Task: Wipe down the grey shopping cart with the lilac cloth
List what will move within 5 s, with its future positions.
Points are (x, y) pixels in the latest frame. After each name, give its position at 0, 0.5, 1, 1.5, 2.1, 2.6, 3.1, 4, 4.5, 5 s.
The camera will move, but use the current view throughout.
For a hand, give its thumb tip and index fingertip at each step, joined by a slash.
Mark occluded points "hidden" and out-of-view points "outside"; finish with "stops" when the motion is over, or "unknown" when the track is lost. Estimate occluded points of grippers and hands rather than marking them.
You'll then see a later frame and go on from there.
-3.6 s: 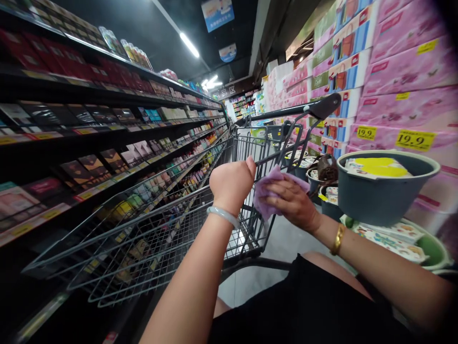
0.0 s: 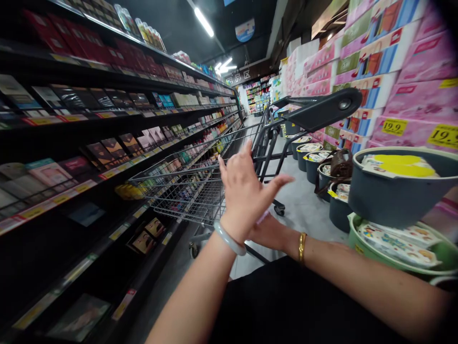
grey shopping cart: (218, 182) (228, 177) (239, 168) (231, 178) (219, 176) (225, 172) (223, 172) (213, 182) (209, 189) (207, 196)
lilac cloth: (262, 218) (254, 204) (244, 189) (223, 201) (202, 194) (209, 179) (215, 189) (206, 218) (220, 119) (179, 164)
left hand: (293, 174)/(254, 142) (267, 173)/(250, 152) (243, 184)/(217, 166) (216, 193)/(191, 179) (189, 197)/(169, 180) (179, 205)/(162, 189) (180, 205)/(164, 187) (177, 203)/(161, 190) (187, 200)/(160, 185) unknown

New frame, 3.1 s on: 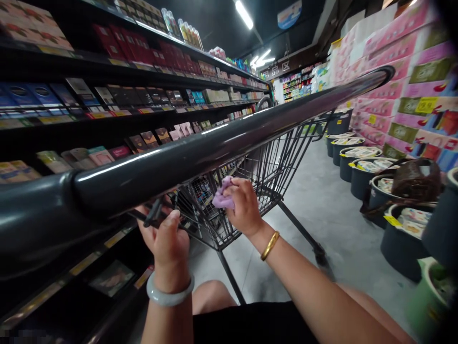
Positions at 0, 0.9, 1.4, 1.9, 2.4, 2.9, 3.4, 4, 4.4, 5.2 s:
grey shopping cart: (233, 177) (218, 188) (211, 198) (208, 205) (205, 213) (203, 205) (210, 197) (209, 194) (101, 235) (148, 231)
lilac cloth: (224, 195) (207, 229) hidden hidden hidden (187, 140) hidden (77, 222) (112, 195) (159, 156)
right hand: (224, 200)/(220, 197) (215, 234)/(203, 234) unknown

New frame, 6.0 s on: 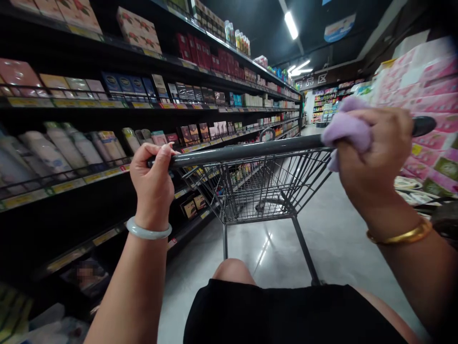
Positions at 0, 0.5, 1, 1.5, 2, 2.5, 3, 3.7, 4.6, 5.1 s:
grey shopping cart: (254, 184) (254, 183) (259, 180) (264, 174) (264, 171) (267, 175) (265, 173) (246, 184) (224, 217) (222, 218)
lilac cloth: (347, 129) (327, 134) (284, 149) (295, 141) (290, 147) (279, 143) (291, 144) (243, 153) (250, 184) (240, 175)
left hand: (170, 147)/(165, 160) (170, 148)/(166, 158) (213, 164)/(214, 169) (272, 149)/(265, 126) (286, 164)/(283, 124) (294, 167)/(268, 143) (294, 161)/(274, 141) (243, 163)/(230, 150) (127, 167)/(139, 169) unknown
right hand: (322, 142)/(328, 123) (319, 145)/(329, 126) (291, 156)/(286, 137) (288, 151)/(285, 128) (288, 158)/(284, 132) (280, 155)/(278, 127) (280, 158)/(286, 124) (255, 162)/(249, 134) (301, 166)/(253, 159) (245, 189)/(237, 163)

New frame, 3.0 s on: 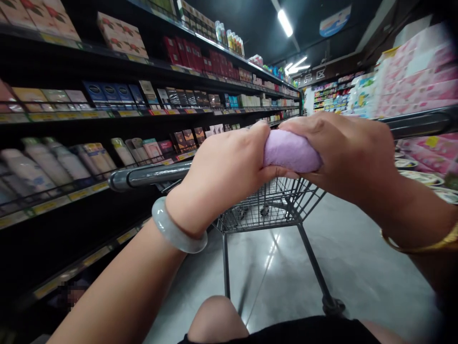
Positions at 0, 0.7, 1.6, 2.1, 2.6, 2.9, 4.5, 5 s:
grey shopping cart: (258, 191) (232, 209) (184, 285) hidden (157, 269) hidden hidden hidden
lilac cloth: (290, 152) (227, 167) hidden (205, 217) (100, 267) (105, 296) (163, 218) (124, 235)
left hand: (295, 175)/(268, 148) (223, 184)/(213, 162) (51, 204)/(90, 197) unknown
right hand: (277, 171)/(282, 126) (242, 179)/(232, 143) unknown

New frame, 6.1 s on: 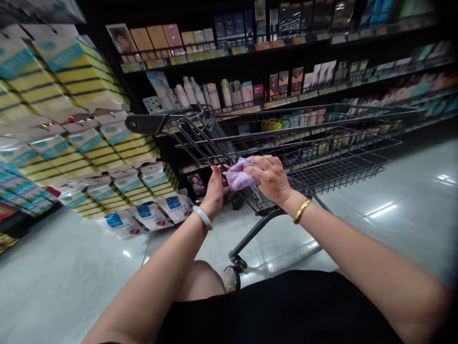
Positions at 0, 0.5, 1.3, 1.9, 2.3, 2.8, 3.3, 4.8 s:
grey shopping cart: (279, 158) (279, 153) (276, 155) (277, 151) (268, 154) (267, 155) (273, 158) (278, 152)
lilac cloth: (242, 174) (248, 190) (263, 139) (260, 134) (287, 122) (273, 129) (263, 147) (280, 137)
left hand: (214, 166)/(229, 169) (238, 168)/(231, 170) (217, 169)/(201, 163) (235, 135)/(232, 145) (235, 134)/(230, 148) (227, 132)/(224, 150) (243, 128)/(241, 151) (266, 142)/(262, 149)
right hand: (255, 174)/(245, 171) (254, 192)/(247, 191) (273, 141)/(271, 130) (264, 143)/(264, 124) (295, 129)/(287, 112) (274, 141)/(272, 124) (259, 160)/(256, 153) (275, 152)/(283, 137)

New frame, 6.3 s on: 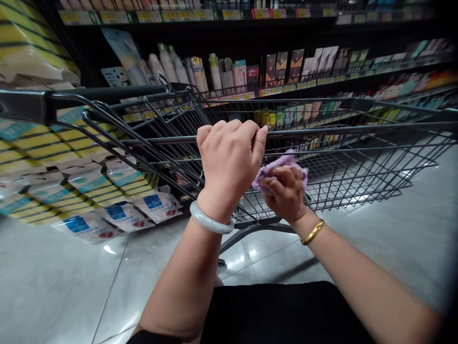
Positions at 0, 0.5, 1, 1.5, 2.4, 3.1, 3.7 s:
grey shopping cart: (279, 158) (273, 160) (267, 162) (263, 163) (270, 157) (267, 156) (268, 154)
lilac cloth: (281, 172) (268, 185) (261, 203) (272, 191) (284, 180) (313, 174) (339, 136)
left hand: (270, 127)/(256, 145) (262, 130)/(251, 141) (253, 134)/(248, 138) (252, 136)/(246, 137) (253, 134)/(257, 121) (288, 159)/(291, 145) (288, 159)/(289, 150)
right hand: (264, 183)/(261, 180) (244, 202)/(240, 204) (239, 216)/(235, 218) (242, 204)/(237, 206) (252, 189)/(249, 190) (269, 184)/(267, 182) (347, 133)/(346, 130)

